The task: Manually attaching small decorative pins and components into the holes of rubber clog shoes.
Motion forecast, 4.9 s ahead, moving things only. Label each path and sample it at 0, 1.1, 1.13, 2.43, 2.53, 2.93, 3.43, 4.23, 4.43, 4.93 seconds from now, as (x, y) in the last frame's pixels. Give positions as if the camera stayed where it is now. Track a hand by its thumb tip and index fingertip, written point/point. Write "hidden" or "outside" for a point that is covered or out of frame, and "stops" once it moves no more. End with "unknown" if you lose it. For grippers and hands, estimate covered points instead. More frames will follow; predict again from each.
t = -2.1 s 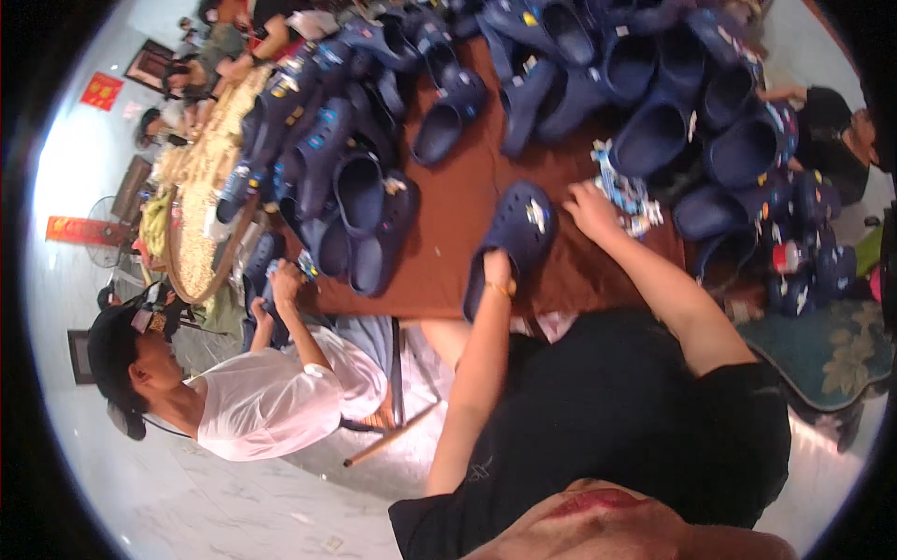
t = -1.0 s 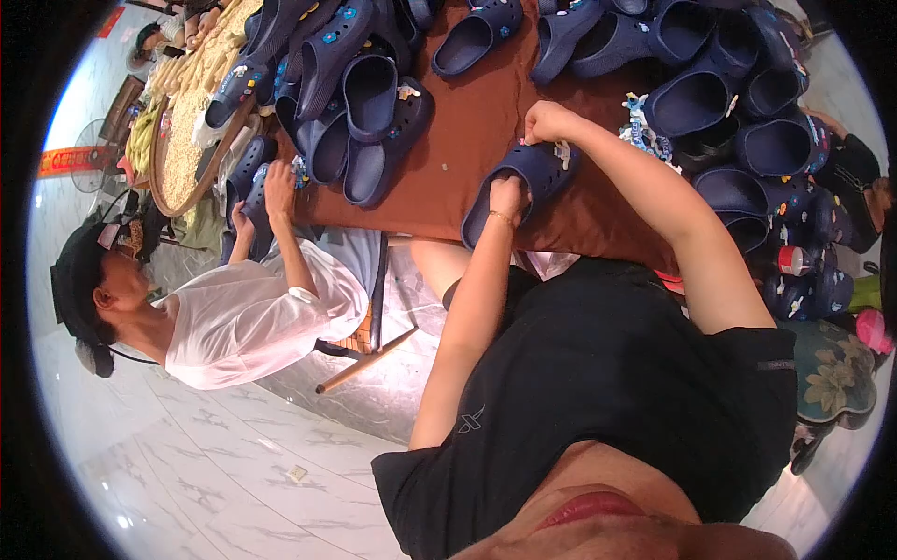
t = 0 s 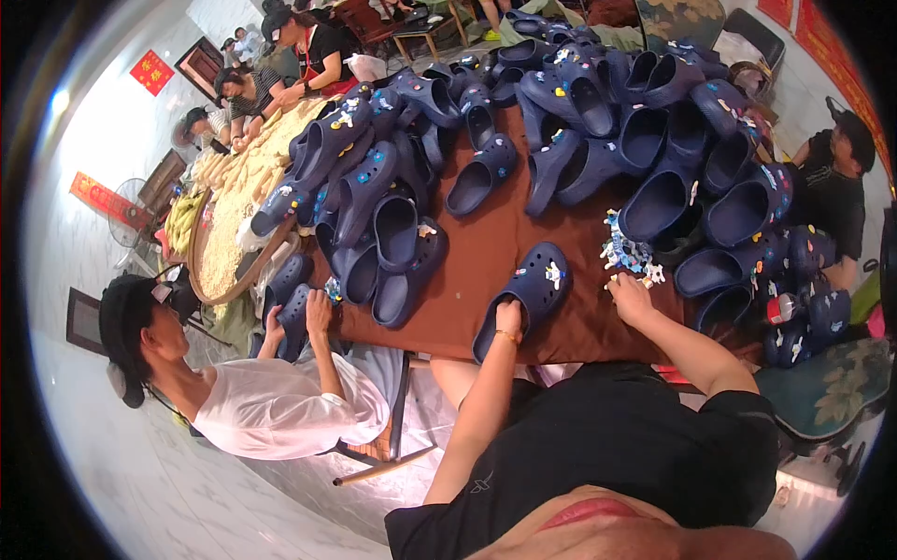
navy clog with white charms: (527, 297) (524, 302) (526, 301) (577, 195) (589, 152) (617, 108) (617, 108) (617, 108) (617, 108) hidden
navy clog with blue flower charm: (481, 175) (481, 175) (481, 175) (481, 175) (481, 175) (481, 175) (496, 165) (512, 153) (507, 188) (528, 274)
navy clog with small pink charm: (478, 119) (478, 119) (478, 119) (478, 119) (478, 119) (478, 119) (478, 119) (487, 122) (484, 157) (464, 218)
small white charm: (612, 280) (539, 253) (541, 254) hidden hidden hidden hidden hidden hidden hidden
left hand: (524, 300)/(529, 292) (526, 300)/(530, 291) (524, 299)/(529, 290) (570, 270)/(568, 243) (563, 280)/(563, 258) (530, 295)/(531, 286) (473, 185)/(466, 172) (498, 160)/(490, 157) (494, 195)/(485, 198) (487, 280)/(489, 265)
right hand: (619, 299)/(618, 289) (554, 253)/(554, 252) (552, 257)/(552, 256) (585, 256)/(598, 235) (602, 196)/(613, 180) (571, 206)/(567, 204) (552, 281)/(551, 264) (555, 289)/(553, 273) (554, 288)/(552, 270) (559, 275)/(556, 263)

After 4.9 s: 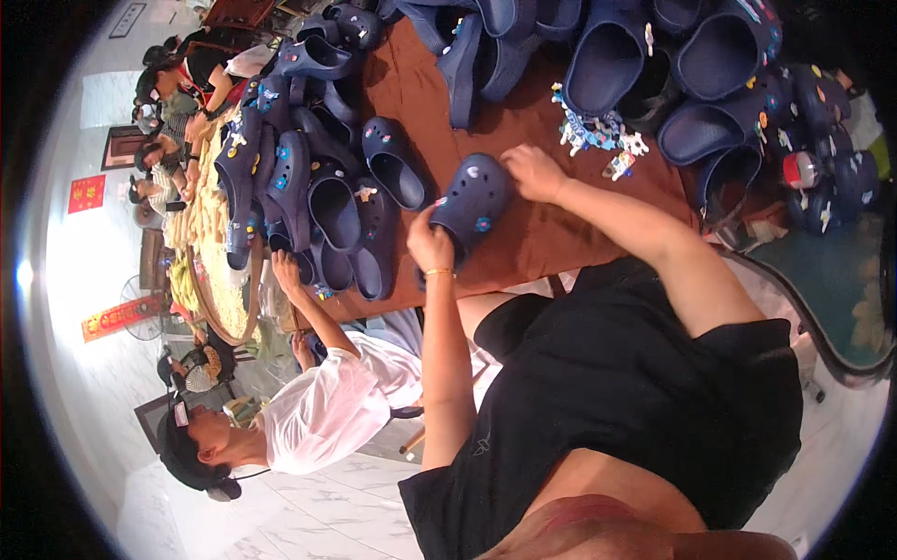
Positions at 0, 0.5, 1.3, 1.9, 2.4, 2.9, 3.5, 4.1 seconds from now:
navy clog with blue flower charm: (469, 207) (492, 206) (494, 207) (495, 208) (497, 207) (493, 207) (498, 209) (502, 220)
blue and white lettering charm: hidden hidden (504, 169) (511, 165) (516, 169) (508, 168) (515, 175) (519, 186)
white figure charm: hidden hidden hidden hidden hidden hidden (557, 132) (487, 187)
left hand: (436, 225)/(433, 208) (492, 223)/(483, 225) (511, 197)/(512, 198) (512, 196)/(516, 210) (512, 196)/(516, 205) (510, 195)/(514, 207) (481, 207)/(489, 202) (490, 207)/(494, 215)
right hand: (515, 181)/(506, 169) (572, 124)/(575, 120) (520, 175)/(512, 158) (512, 173)/(526, 168) (511, 169)/(524, 170) (502, 172)/(525, 162) (559, 136)/(561, 126) (495, 188)/(505, 181)

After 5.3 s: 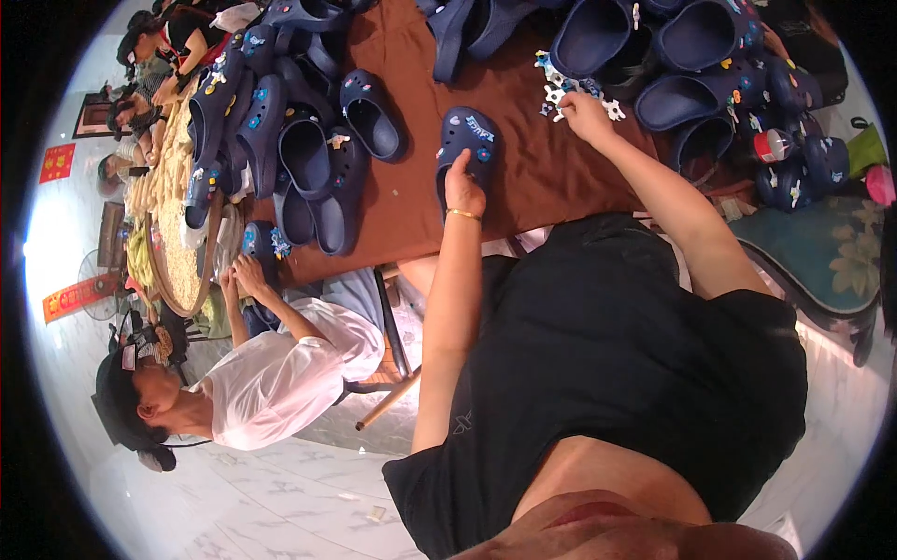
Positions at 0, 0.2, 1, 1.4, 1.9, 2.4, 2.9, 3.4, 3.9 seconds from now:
navy clog with blue flower charm: (467, 154) (472, 155) (469, 167) (476, 173) (446, 151) (520, 13) outside outside outside
blue and white lettering charm: (479, 127) (485, 129) hidden hidden (440, 115) (469, 36) outside outside hidden
left hand: (469, 153)/(468, 145) (479, 152)/(480, 144) (484, 153)/(483, 143) (492, 154)/(488, 144) (444, 144)/(447, 132) (509, 139)/(489, 110) (455, 185)/(443, 170) (450, 186)/(436, 177) (451, 187)/(438, 179)
right hand: (564, 111)/(564, 105) (546, 119)/(553, 105) (455, 140)/(468, 131) (471, 141)/(476, 126) (497, 190)/(496, 156) (540, 37)/(551, 33) outside outside outside

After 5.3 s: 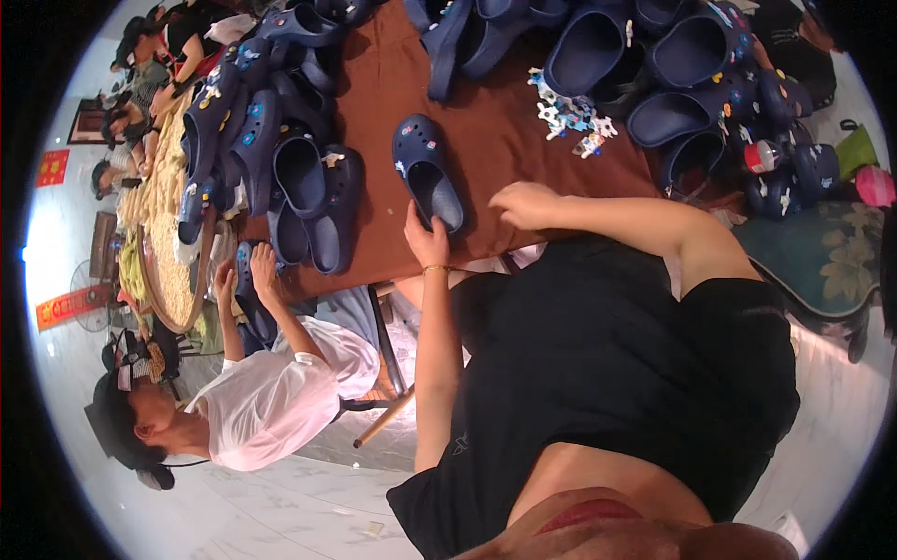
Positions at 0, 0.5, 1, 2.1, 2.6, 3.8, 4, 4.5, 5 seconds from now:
navy clog with small pink charm: (428, 172) (465, 196) (463, 199) (456, 205) (455, 204) (469, 145) (536, 75) (713, 14) outside
white and blue cartoon charm: hidden hidden (604, 117) (487, 172) (488, 179) (463, 119) (548, 67) hidden hidden
left hand: (433, 219)/(413, 204) (416, 234)/(408, 216) (476, 188)/(475, 198) (476, 195)/(475, 199) (481, 195)/(483, 203) (466, 160)/(486, 144) (564, 180)/(548, 132) (498, 198)/(486, 177) (459, 218)/(452, 206)
right hand: (507, 218)/(494, 206) (602, 130)/(608, 126) (612, 122)/(615, 118) (499, 170)/(501, 160) (493, 171)/(492, 165) (491, 211)/(498, 163) (545, 165)/(559, 111) (733, 16)/(742, 24) (729, 20)/(733, 17)

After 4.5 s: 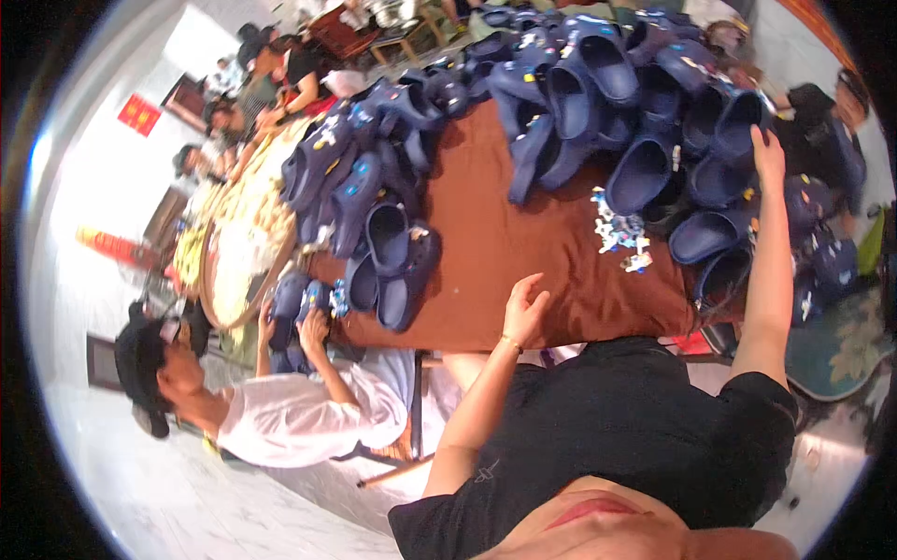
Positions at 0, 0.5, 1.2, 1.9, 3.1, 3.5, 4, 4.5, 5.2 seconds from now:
navy clog with small pink charm: (740, 126) (721, 113) stops
left hand: (547, 295)/(540, 276) (511, 309)/(506, 298) (521, 316)/(517, 307) (520, 316)/(517, 308) (519, 315)/(516, 306) (285, 264)/(301, 242) (474, 368)/(495, 336) (633, 364)/(632, 310) (78, 344)/(87, 266)
right hand: (756, 124)/(766, 130) (751, 130)/(756, 126) (585, 265)/(582, 262) unknown

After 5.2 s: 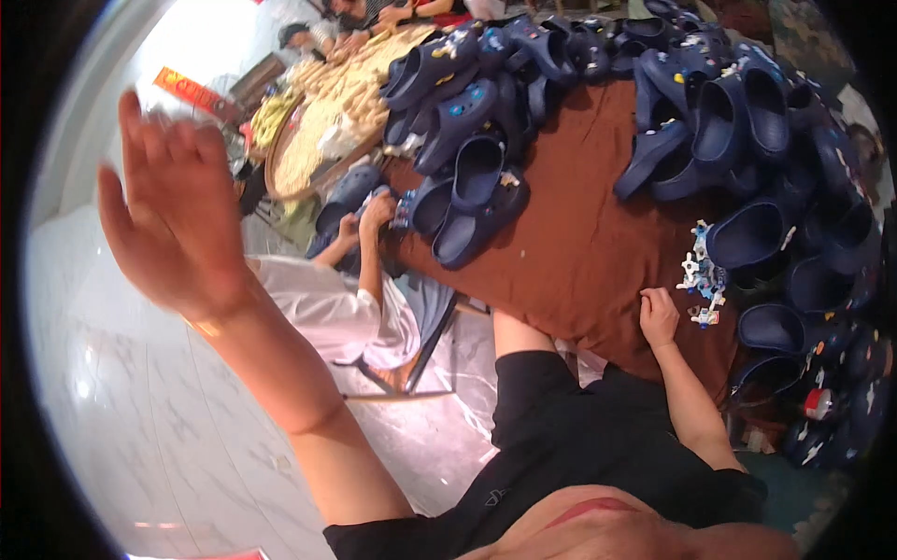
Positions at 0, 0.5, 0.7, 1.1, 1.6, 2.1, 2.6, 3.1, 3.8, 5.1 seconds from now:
navy clog with yellow heart charm: (540, 95) (540, 95) (540, 95) (540, 95) (553, 107) (563, 207) (568, 220) (568, 220) (547, 267) (575, 318)
navy clog with white and pink charms: (544, 50) (544, 50) (544, 50) (544, 50) (544, 50) (544, 50) (544, 50) (555, 106) (601, 222) (604, 227)
left hand: (105, 179)/(145, 99) (543, 269)/(539, 254) (554, 278)/(545, 264) (563, 287)/(551, 271) (567, 289)/(556, 272) (558, 282)/(539, 259) (567, 291)/(546, 267) (563, 280)/(545, 260) (519, 293)/(512, 274) (604, 336)/(601, 328)
right hand: (647, 304)/(646, 301) (629, 290)/(626, 286) (603, 237)/(601, 233) (563, 147)/(578, 138) (566, 141)/(574, 133) (575, 264)/(577, 256) (589, 127)/(588, 120) (597, 169)/(599, 168) (610, 293)/(614, 286) (635, 303)/(632, 292)

